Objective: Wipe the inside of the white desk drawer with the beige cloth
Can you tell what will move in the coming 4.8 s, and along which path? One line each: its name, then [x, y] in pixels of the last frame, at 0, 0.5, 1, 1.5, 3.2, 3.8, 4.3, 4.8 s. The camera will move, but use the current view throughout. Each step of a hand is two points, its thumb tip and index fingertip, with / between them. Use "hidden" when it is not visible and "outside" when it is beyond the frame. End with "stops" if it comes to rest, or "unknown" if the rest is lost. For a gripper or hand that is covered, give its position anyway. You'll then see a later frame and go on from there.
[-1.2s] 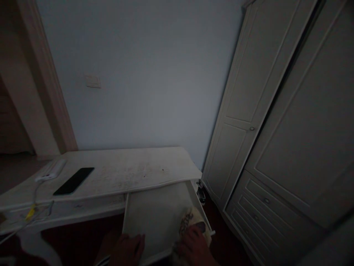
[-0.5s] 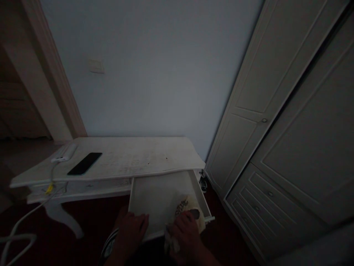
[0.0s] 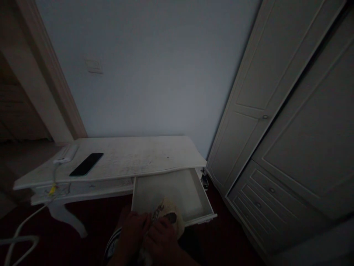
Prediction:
beige printed cloth: [166, 220] [179, 216] [199, 212] [197, 202] [166, 199] [185, 193] [161, 191] [166, 193]
white desk drawer: [171, 198] [170, 198] [165, 202] [165, 196] hidden [166, 192] stops
left hand: [148, 216]/[149, 223] [149, 216]/[149, 223] [161, 235]/[161, 230] [162, 221]/[159, 219] unknown
right hand: [140, 242]/[144, 239] [157, 249]/[162, 234] [189, 239]/[186, 225] [187, 222]/[187, 210] [152, 226]/[148, 205] [181, 198]/[178, 187] [160, 195]/[157, 188] [170, 199]/[166, 188]

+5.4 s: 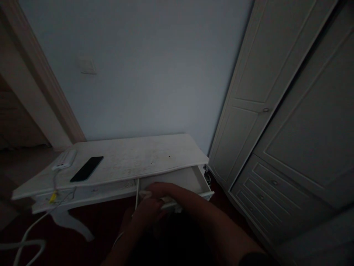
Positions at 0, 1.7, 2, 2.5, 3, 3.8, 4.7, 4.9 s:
beige printed cloth: [147, 194] hidden [179, 182] [162, 196] [215, 178] hidden [164, 206] [192, 197]

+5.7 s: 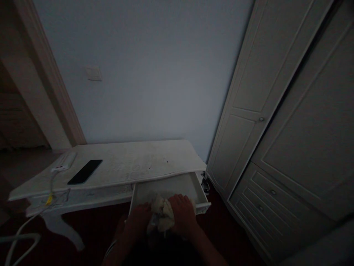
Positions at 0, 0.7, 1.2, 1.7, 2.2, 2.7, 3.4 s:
beige printed cloth: [163, 214] [178, 206] [163, 214] [188, 203] stops
left hand: [150, 220]/[154, 216] [155, 218]/[155, 214] [150, 222]/[155, 216] [158, 218]/[156, 213] stops
right hand: [167, 219]/[169, 206] [177, 210]/[180, 201] [167, 218]/[168, 205] [187, 204]/[191, 200] [188, 205]/[190, 200] [187, 204]/[190, 200] [186, 203]/[190, 200]

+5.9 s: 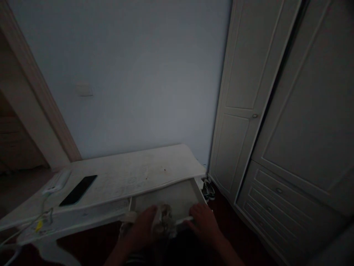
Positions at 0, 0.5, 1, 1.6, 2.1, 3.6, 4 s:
beige printed cloth: [159, 222] [164, 214] [182, 217] [185, 223] [180, 226] [180, 223] [154, 228]
left hand: [158, 232]/[160, 208] [175, 223]/[176, 213] [191, 232]/[190, 212] [194, 215]/[189, 214] [188, 241]/[185, 221] [191, 221]/[184, 211] [156, 222]/[155, 220]
right hand: [185, 222]/[190, 217] [185, 223]/[190, 217] [191, 222]/[190, 217] [192, 215]/[191, 216] [191, 219]/[192, 216] [190, 220]/[190, 216] [183, 225]/[191, 217]

